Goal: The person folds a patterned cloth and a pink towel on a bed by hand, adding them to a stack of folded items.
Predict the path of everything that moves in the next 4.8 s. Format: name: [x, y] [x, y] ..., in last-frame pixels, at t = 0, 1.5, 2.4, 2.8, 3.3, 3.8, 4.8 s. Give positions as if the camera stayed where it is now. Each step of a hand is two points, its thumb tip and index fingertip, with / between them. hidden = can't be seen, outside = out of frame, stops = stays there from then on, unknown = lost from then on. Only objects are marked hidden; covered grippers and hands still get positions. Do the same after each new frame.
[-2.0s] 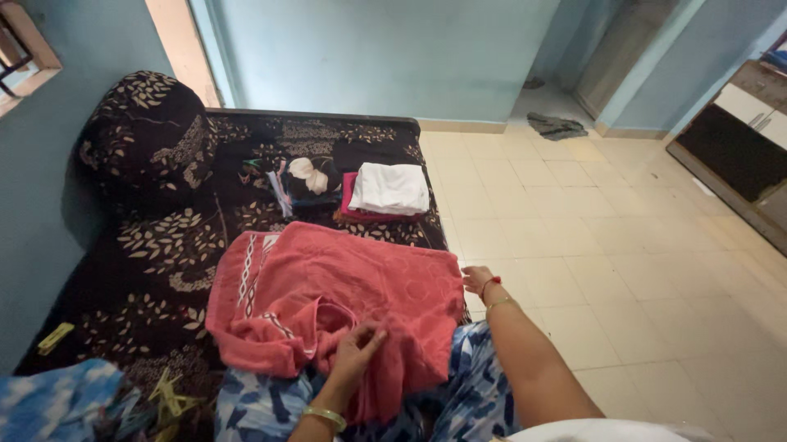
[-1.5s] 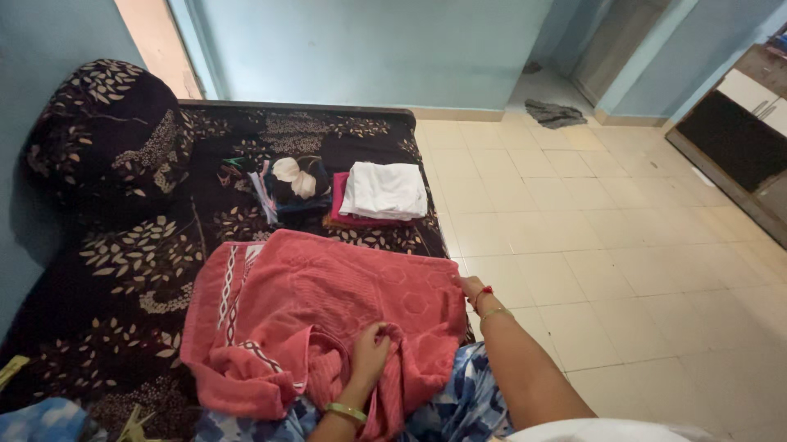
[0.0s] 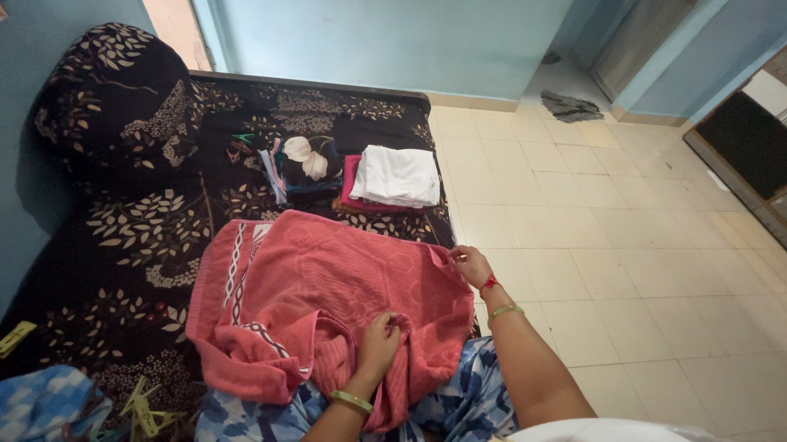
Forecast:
pink towel with white patterned border: [334, 295] [335, 295] [333, 296] [318, 311] [310, 335] stops
left hand: [397, 326]/[401, 317] [397, 327]/[398, 317] [403, 321]/[401, 317] [412, 341]/[414, 335] [411, 364]/[404, 336] [406, 369]/[407, 343] [401, 362]/[401, 345]
right hand: [454, 264]/[450, 254] [452, 263]/[457, 262] [432, 269]/[434, 263] [423, 320]/[418, 310] [428, 345]/[423, 337] [421, 349]/[418, 338] [428, 344]/[427, 335]

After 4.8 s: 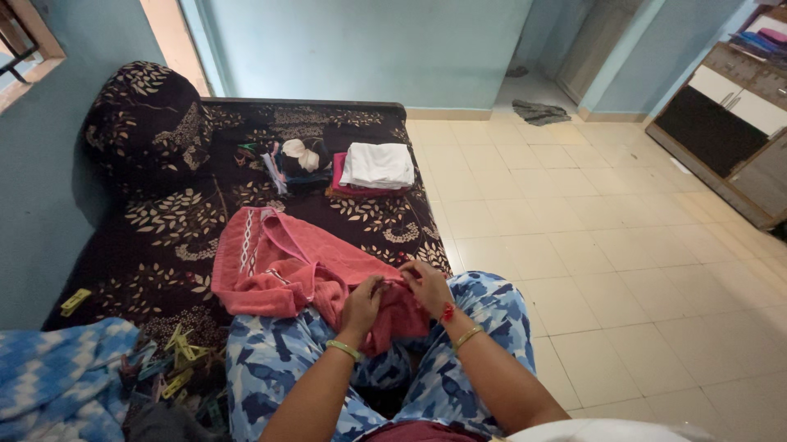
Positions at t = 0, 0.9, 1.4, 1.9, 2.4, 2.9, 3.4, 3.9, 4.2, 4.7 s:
pink towel with white patterned border: [312, 270] [308, 268] [308, 264] [313, 261] [348, 190] [380, 146] [394, 54] [376, 278] [379, 286] [376, 259]
left hand: [382, 288]/[383, 277] [345, 276]/[339, 263] [326, 277]/[322, 270] [316, 274]/[313, 267] [279, 114]/[283, 105] outside outside [318, 351]/[318, 341] [319, 371]/[333, 335] [324, 305]/[324, 297]
right hand: [403, 273]/[402, 267] [405, 290]/[408, 276] [434, 268]/[440, 255] [423, 277]/[418, 260] [471, 142]/[465, 141] outside outside [471, 337]/[458, 331] [468, 335]/[445, 314] [449, 296]/[441, 293]

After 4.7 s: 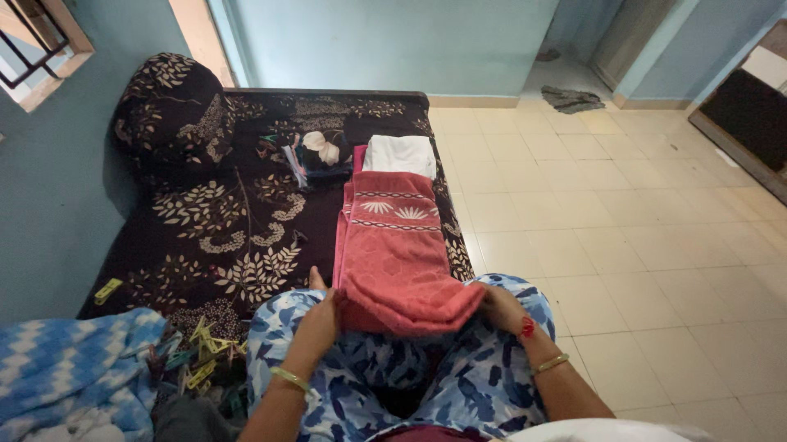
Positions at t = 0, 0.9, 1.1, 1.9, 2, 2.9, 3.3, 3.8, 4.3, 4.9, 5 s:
pink towel with white patterned border: [396, 260] [396, 259] [398, 258] [393, 240] stops
left hand: [343, 307]/[343, 298] [347, 311]/[348, 294] [386, 343]/[390, 310] [352, 271]/[347, 273] [358, 263]/[349, 274] [350, 258]/[343, 250] [398, 287]/[390, 262] [394, 281]/[368, 254] [400, 289]/[394, 260] [393, 285]/[376, 256] [390, 282]/[371, 254]
right hand: [471, 302]/[463, 298] [466, 305]/[456, 283] [435, 335]/[414, 314] [452, 269]/[447, 267] [444, 260]/[450, 262] [437, 265]/[442, 255] [401, 295]/[399, 269] [404, 289]/[424, 259] [395, 287]/[399, 258] [406, 291]/[417, 263] [408, 289]/[426, 262]

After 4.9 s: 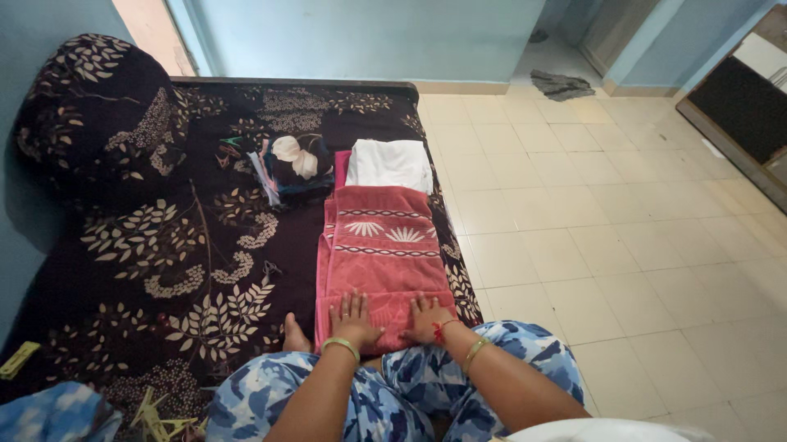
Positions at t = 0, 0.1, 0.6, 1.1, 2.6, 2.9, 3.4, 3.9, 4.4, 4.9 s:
pink towel with white patterned border: [384, 266] [383, 268] [382, 273] [385, 292] [397, 374] [376, 311] [385, 281] [369, 289] [368, 293] [374, 283]
left hand: [385, 331]/[364, 294] [381, 327]/[357, 291] [363, 319]/[343, 299] [351, 383]/[358, 366] [346, 319]/[353, 312] [324, 271]/[322, 266] [322, 272]/[327, 260] [332, 275]/[336, 269] [331, 276]/[331, 250] [347, 252]/[347, 238]
right hand: [400, 336]/[411, 298] [402, 335]/[422, 298] [419, 303]/[413, 276] [457, 372]/[453, 362] [430, 371]/[415, 346] [377, 288]/[373, 269] [332, 232]/[331, 215] [344, 231]/[344, 218] [380, 219]/[382, 211] [419, 207]/[423, 200]

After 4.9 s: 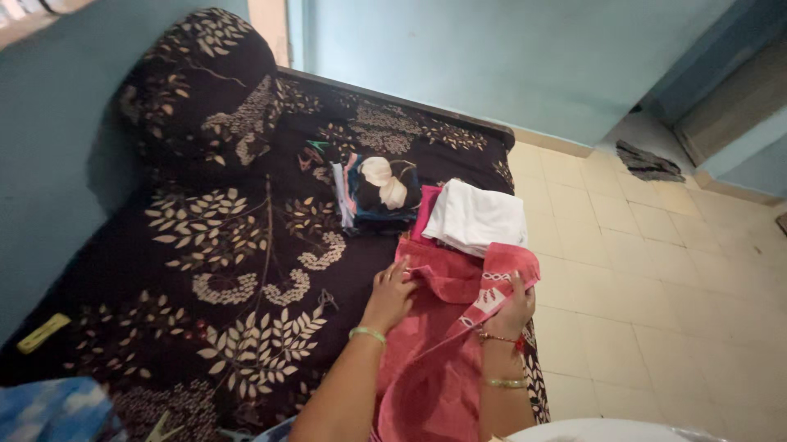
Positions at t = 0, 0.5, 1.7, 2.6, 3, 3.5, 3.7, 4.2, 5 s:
pink towel with white patterned border: [438, 344] [431, 334] [454, 376] [474, 367] [469, 377] [471, 404] [467, 398] [471, 400] [456, 394]
left hand: [413, 297]/[416, 282] [403, 261]/[404, 240] [457, 284]/[463, 282] [403, 279]/[411, 274] [426, 294]/[436, 286] [465, 396]/[468, 405] [468, 427]/[470, 436] [475, 424]/[474, 431] [438, 309]/[447, 310]
right hand: [514, 273]/[519, 266] [508, 261]/[516, 254] [491, 292]/[495, 278] [611, 314]/[602, 310] [543, 314]/[552, 301] [491, 330]/[484, 326] [470, 357]/[469, 339] [483, 370]/[478, 361] [515, 332]/[516, 323]

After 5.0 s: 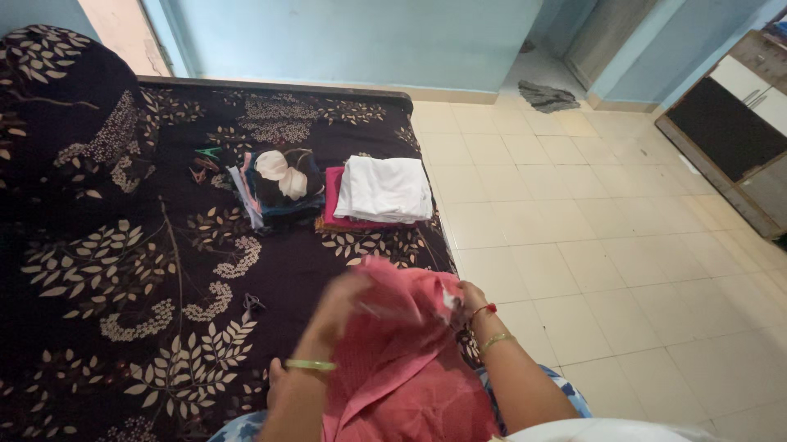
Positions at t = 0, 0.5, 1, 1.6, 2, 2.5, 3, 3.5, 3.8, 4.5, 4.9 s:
pink towel with white patterned border: [400, 354] [389, 340] [389, 353] [401, 349] [397, 354] [395, 344] [332, 354] [324, 364] [313, 371] [293, 355] [309, 324]
left hand: [362, 283]/[372, 282] [320, 263]/[324, 256] [369, 274]/[377, 267] [377, 275]/[381, 263] [363, 285]/[376, 281] [357, 276]/[369, 270] [207, 253]/[220, 240] [135, 290]/[159, 262] [152, 286]/[157, 261] [80, 303]/[92, 278] [70, 298]/[87, 287]
right hand: [446, 285]/[448, 276] [458, 263]/[456, 257] [402, 290]/[406, 271] [427, 270]/[422, 254] [426, 274]/[405, 276] [443, 266]/[427, 257] [392, 307]/[385, 292] [377, 353]/[361, 299] [361, 369]/[360, 355] [393, 394]/[388, 381] [511, 291]/[495, 277]

